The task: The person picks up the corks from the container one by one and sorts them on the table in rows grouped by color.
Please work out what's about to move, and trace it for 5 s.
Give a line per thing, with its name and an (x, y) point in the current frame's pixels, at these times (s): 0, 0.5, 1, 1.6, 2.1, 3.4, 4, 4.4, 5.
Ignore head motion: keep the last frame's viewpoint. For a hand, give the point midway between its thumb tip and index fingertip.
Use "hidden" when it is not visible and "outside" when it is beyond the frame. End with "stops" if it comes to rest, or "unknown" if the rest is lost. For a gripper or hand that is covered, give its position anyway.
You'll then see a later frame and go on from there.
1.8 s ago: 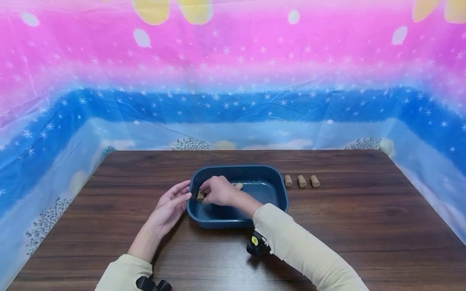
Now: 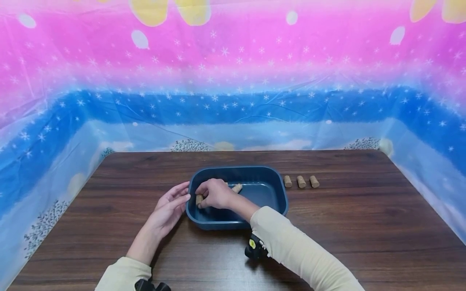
dark brown cork: (199, 200) (197, 196) (200, 188) (217, 181) (237, 173) (286, 162) (306, 165) (316, 167) (328, 175)
right hand: (194, 197) (193, 193) (195, 186) (212, 179) (232, 172) (277, 162) (298, 164) (307, 167) (318, 173)

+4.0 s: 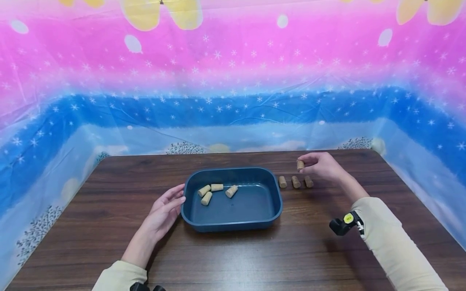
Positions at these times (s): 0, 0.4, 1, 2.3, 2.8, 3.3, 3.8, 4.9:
dark brown cork: (300, 165) (310, 167) (322, 175) (324, 181) stops
right hand: (292, 164) (301, 167) (312, 173) (314, 177) (315, 177) (315, 177) (307, 167) (254, 172)

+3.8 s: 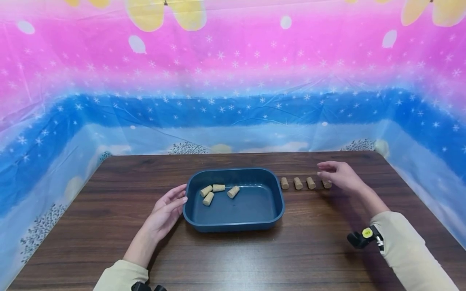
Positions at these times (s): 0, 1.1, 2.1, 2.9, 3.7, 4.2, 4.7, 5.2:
light tan cork: (234, 192) (234, 192) (234, 192) (232, 193) (231, 188) (230, 183) (238, 178) (255, 174)
right hand: (309, 168) (256, 173) (233, 179) (226, 189) (227, 185) (225, 180) (233, 176) (249, 171)

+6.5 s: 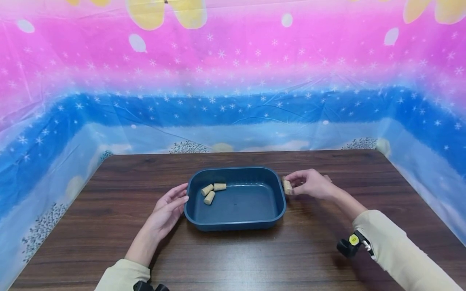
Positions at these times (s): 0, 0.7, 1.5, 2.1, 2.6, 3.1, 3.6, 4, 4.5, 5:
light tan cork: (288, 188) (289, 201) stops
right hand: (281, 185) (283, 198) (284, 198) (283, 197) (280, 196) (286, 177) (267, 169) (249, 167) (232, 171) (214, 180)

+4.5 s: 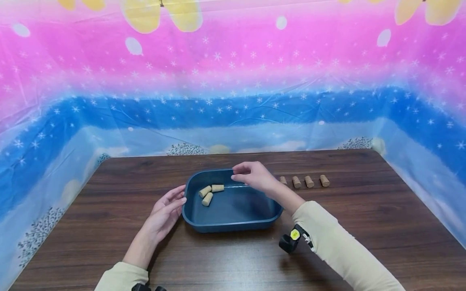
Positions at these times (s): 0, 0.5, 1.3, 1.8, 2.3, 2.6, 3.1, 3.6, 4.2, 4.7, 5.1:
light tan cork: (207, 199) (207, 199) (206, 200) (208, 201) (207, 202) (205, 202) (202, 199) (213, 194) (228, 188) (246, 183) (260, 181)
right hand: (229, 172) (212, 181) (200, 193) (201, 197) (201, 198) (199, 199) (197, 197) (207, 191) (223, 185) (239, 180) (252, 178)

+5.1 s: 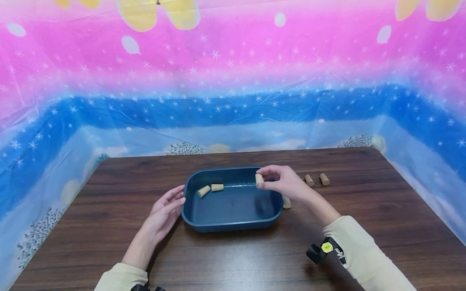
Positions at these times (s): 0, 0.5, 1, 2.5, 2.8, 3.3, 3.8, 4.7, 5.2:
light tan cork: (259, 180) (277, 177) (291, 184) (302, 201) stops
right hand: (252, 177) (268, 174) (282, 181) (293, 198) (293, 197) (293, 196) (292, 182) (252, 173) (226, 173)

